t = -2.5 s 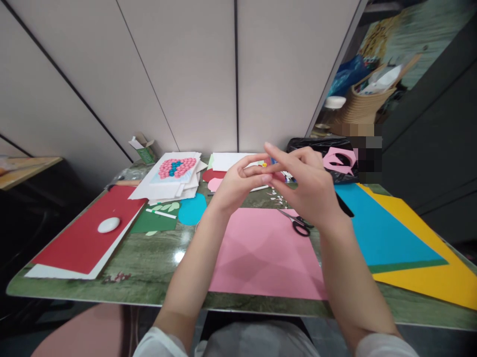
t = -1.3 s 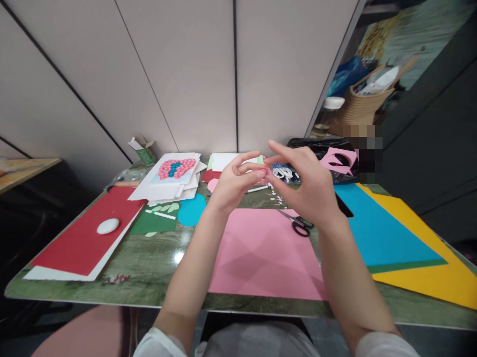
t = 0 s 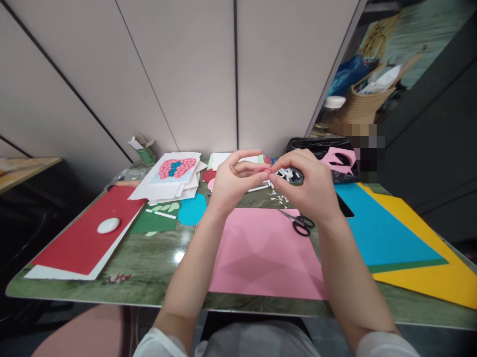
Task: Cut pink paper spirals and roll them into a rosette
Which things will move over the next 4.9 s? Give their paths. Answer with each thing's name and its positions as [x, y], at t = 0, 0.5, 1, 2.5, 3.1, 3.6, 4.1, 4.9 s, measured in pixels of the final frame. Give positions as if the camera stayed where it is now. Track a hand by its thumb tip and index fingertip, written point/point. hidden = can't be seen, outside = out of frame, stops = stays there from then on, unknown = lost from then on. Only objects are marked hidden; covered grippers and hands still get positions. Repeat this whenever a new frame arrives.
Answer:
pink paper spiral rosette: [268, 173] [269, 173] [268, 172] [271, 165] [270, 181] [274, 167] [274, 170] [271, 193]
left hand: [271, 175]/[260, 155] [273, 176]/[262, 155] [272, 174]/[260, 155] [273, 168]/[265, 169] [273, 181]/[266, 180] [274, 168]/[269, 168] [275, 171]/[270, 171] [270, 196]/[272, 194]
right hand: [270, 176]/[273, 176] [271, 175]/[274, 179] [272, 171]/[271, 176] [276, 163]/[275, 171] [272, 177]/[273, 183] [277, 166]/[275, 169] [278, 167]/[276, 171] [272, 197]/[273, 196]

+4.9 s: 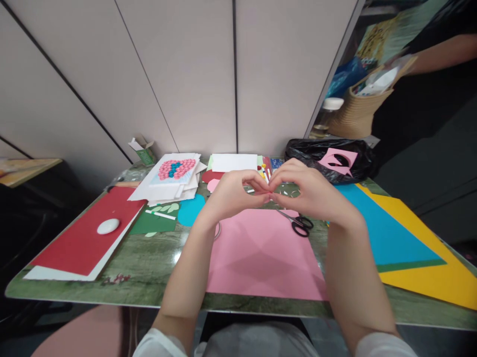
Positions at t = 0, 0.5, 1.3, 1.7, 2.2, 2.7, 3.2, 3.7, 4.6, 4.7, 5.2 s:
pink paper spiral rosette: [269, 193] [269, 178] [270, 170] [267, 184] [272, 175] [271, 171] [271, 178] [274, 176] [269, 172] stops
left hand: [268, 197]/[271, 194] [271, 181]/[269, 180] [273, 175]/[269, 173] [267, 188]/[266, 190] [272, 180]/[271, 177] [273, 173]/[267, 173] [273, 181]/[272, 176] [276, 181]/[272, 173] [272, 174]/[264, 164] [271, 174]/[265, 163] [268, 174]/[265, 163]
right hand: [270, 197]/[271, 197] [273, 180]/[272, 180] [274, 171]/[272, 172] [271, 186]/[266, 184] [276, 177]/[274, 175] [277, 173]/[272, 172] [276, 181]/[274, 180] [277, 178]/[276, 177] [274, 174]/[271, 175] stops

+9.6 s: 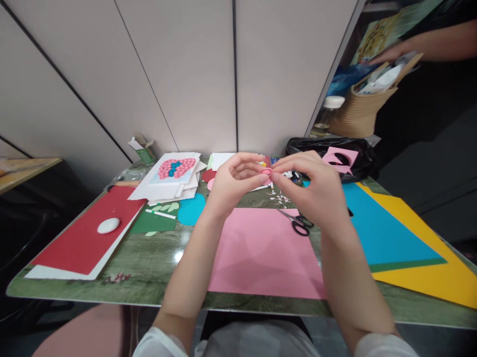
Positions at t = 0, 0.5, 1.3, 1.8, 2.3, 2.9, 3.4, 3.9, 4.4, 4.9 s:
left hand: [270, 178]/[262, 161] [273, 176]/[265, 157] [270, 174]/[265, 156] [267, 173]/[261, 153] [270, 176]/[262, 148] [271, 178]/[265, 149] [273, 177]/[269, 151] [275, 177]/[264, 156] [276, 179]/[263, 157] [269, 176]/[258, 170]
right hand: [275, 175]/[273, 179] [275, 172]/[276, 179] [277, 175]/[273, 178] [273, 175]/[265, 173] [273, 174]/[270, 171] [274, 177]/[274, 178] stops

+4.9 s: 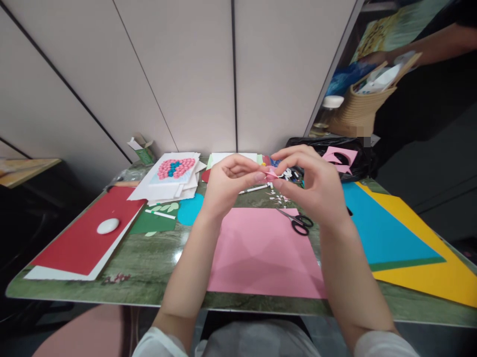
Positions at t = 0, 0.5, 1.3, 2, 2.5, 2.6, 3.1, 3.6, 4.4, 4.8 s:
left hand: [267, 176]/[257, 169] [273, 179]/[265, 167] [275, 178]/[276, 171] [276, 180]/[276, 170] [267, 175]/[269, 172] [263, 174]/[266, 171] [266, 174]/[267, 165] [274, 173]/[272, 165] [263, 176]/[267, 168] [272, 176]/[272, 170]
right hand: [271, 178]/[277, 178] [274, 176]/[279, 176] [275, 176]/[278, 175] [275, 172]/[280, 176] [272, 172]/[269, 169] [270, 172]/[266, 169] [270, 168]/[269, 168] [271, 170]/[272, 167] [273, 172]/[271, 171] [275, 173]/[273, 172]

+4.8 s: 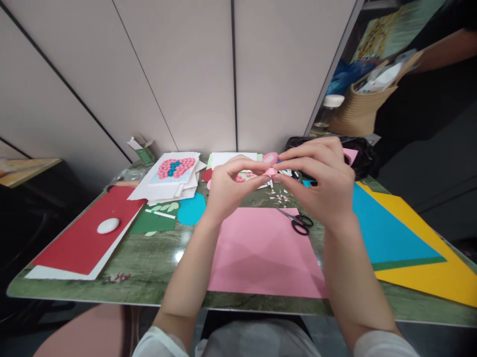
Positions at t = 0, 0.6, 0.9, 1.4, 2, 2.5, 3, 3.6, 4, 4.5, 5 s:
left hand: [272, 176]/[272, 170] [273, 177]/[271, 164] [275, 176]/[272, 170] [266, 177]/[268, 174] [273, 179]/[276, 169] [269, 178]/[274, 171] [268, 174]/[270, 168] [277, 175]/[280, 169] [277, 178]/[278, 172] [275, 185]/[276, 179] [273, 188]/[276, 183]
right hand: [275, 173]/[273, 172] [278, 172]/[276, 170] [279, 173]/[276, 171] [275, 174]/[271, 173] [279, 174]/[280, 173] [283, 173]/[281, 172] [282, 172]/[281, 171] [283, 174]/[276, 170] [281, 174]/[279, 173] [284, 177]/[280, 179] [279, 181]/[279, 183]

